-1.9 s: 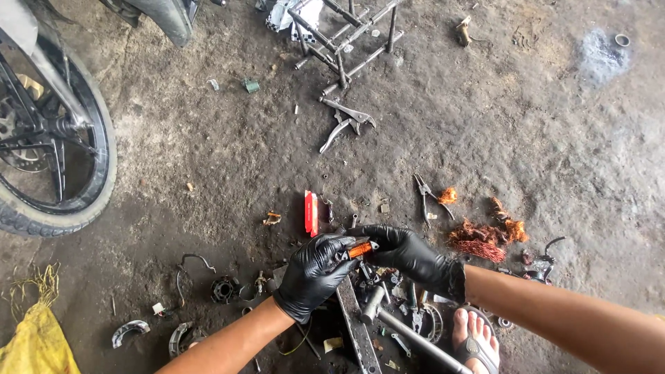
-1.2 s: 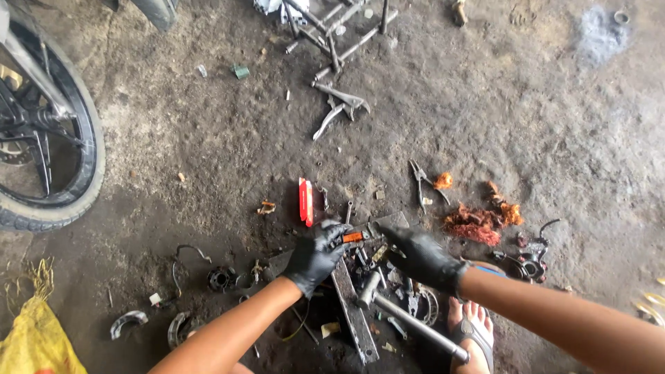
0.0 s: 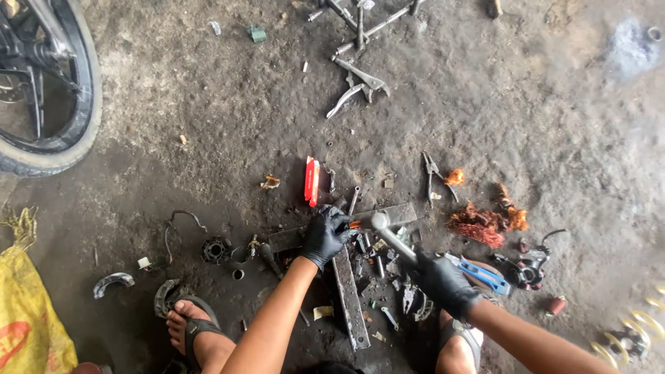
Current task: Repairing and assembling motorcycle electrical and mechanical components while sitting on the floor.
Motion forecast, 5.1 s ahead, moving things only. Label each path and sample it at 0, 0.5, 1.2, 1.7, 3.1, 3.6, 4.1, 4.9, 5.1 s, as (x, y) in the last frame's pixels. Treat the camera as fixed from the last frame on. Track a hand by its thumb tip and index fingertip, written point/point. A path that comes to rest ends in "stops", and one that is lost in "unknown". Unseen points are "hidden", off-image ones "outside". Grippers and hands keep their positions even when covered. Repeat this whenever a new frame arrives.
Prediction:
steel hammer: (393, 239) (401, 233) (399, 223) (411, 226) (422, 244) (404, 239) (396, 229) (393, 219) (398, 233)
left hand: (354, 233)/(348, 222) (354, 234)/(348, 224) (355, 236)/(349, 226) (357, 235)/(349, 226) (345, 224)/(370, 214) (350, 227)/(352, 216) stops
right hand: (413, 269)/(414, 261) (418, 264)/(419, 259) (414, 257)/(419, 242) (423, 261)/(426, 256) (430, 282)/(433, 273) (413, 269)/(416, 257) (405, 259)/(411, 239) (408, 251)/(413, 231) (405, 259)/(407, 240)

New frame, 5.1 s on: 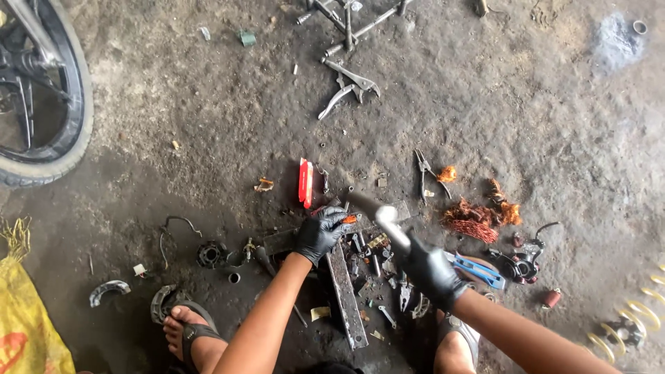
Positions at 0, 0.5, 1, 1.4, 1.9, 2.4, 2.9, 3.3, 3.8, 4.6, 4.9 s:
small copper wire coil: (349, 219) (349, 220) (349, 219) (353, 220) (358, 221) (400, 242) (410, 246) (402, 244) (402, 242) (364, 217) (351, 224)
steel hammer: (393, 228) (392, 220) (396, 240) (389, 330) (405, 345) stops
left hand: (346, 225)/(346, 215) (347, 226)/(346, 215) (348, 226)/(348, 214) (361, 224)/(361, 213) (369, 219)/(368, 215) (404, 238)/(404, 233) (410, 239)/(412, 235) (396, 232)/(399, 230) (403, 241)/(407, 230) (362, 222)/(360, 210) (348, 231)/(349, 217)
right hand: (401, 254)/(403, 235) (406, 254)/(412, 245) (418, 272)/(423, 269) (422, 313)/(439, 317) (388, 321)/(379, 312) (398, 253)/(395, 238) (410, 255)/(400, 239) (408, 253)/(398, 236) (401, 252)/(393, 238) (393, 229)/(391, 218) (424, 244)/(419, 240)

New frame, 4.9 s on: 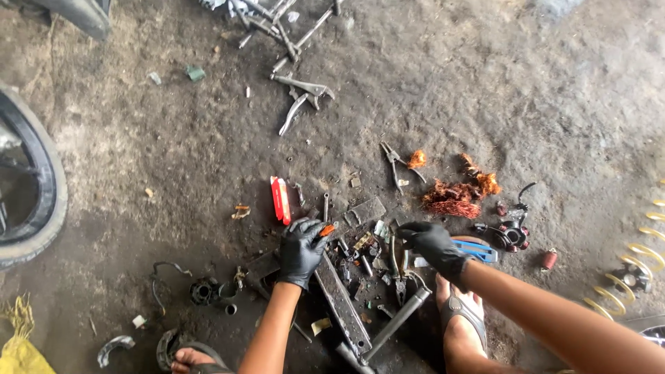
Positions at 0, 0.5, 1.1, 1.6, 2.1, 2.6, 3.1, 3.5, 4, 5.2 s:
steel hammer: (381, 339) (381, 339) (380, 341) (377, 356) (397, 269) (404, 254) (397, 261) (397, 256) (387, 254) (339, 231)
short steel pin: (367, 266) (367, 266) hidden hidden (302, 227) (301, 222) (320, 224) (323, 225) (325, 227) hidden
left hand: (326, 237)/(323, 224) (340, 246)/(326, 222) (376, 260)/(373, 254) (334, 235)/(331, 221) (304, 232)/(306, 222) (300, 223)/(305, 216) (324, 230)/(322, 222) (325, 229)/(323, 221) (326, 230)/(327, 223) (319, 234)/(318, 229)
right hand: (404, 232)/(399, 229) (410, 235)/(404, 229) (406, 301)/(395, 298) (429, 340)/(429, 332) (407, 293)/(406, 288) (408, 282)/(412, 286) (407, 289)/(407, 282) (410, 287)/(406, 280) (394, 282)/(392, 275) (351, 256)/(359, 251)

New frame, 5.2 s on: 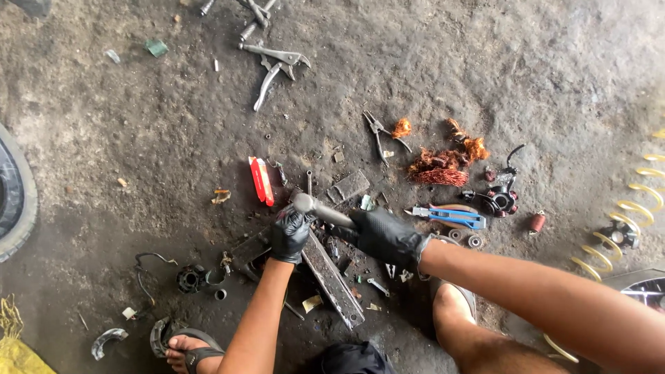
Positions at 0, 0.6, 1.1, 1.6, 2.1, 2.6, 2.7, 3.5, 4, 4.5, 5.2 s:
steel hammer: (323, 212) (315, 204) (316, 210) (318, 216) (312, 213) (322, 199) (328, 195) (323, 208) (320, 211) (326, 200) (320, 211)
right hand: (341, 235)/(350, 230) (330, 228)/(343, 220) (333, 233)/(341, 224) (334, 236)/(347, 233) (330, 233)/(346, 229) (337, 222)/(348, 220) (342, 217)/(351, 217) (342, 231)/(357, 225) (336, 231)/(339, 218) (353, 227)/(354, 219) (334, 231)/(354, 231)

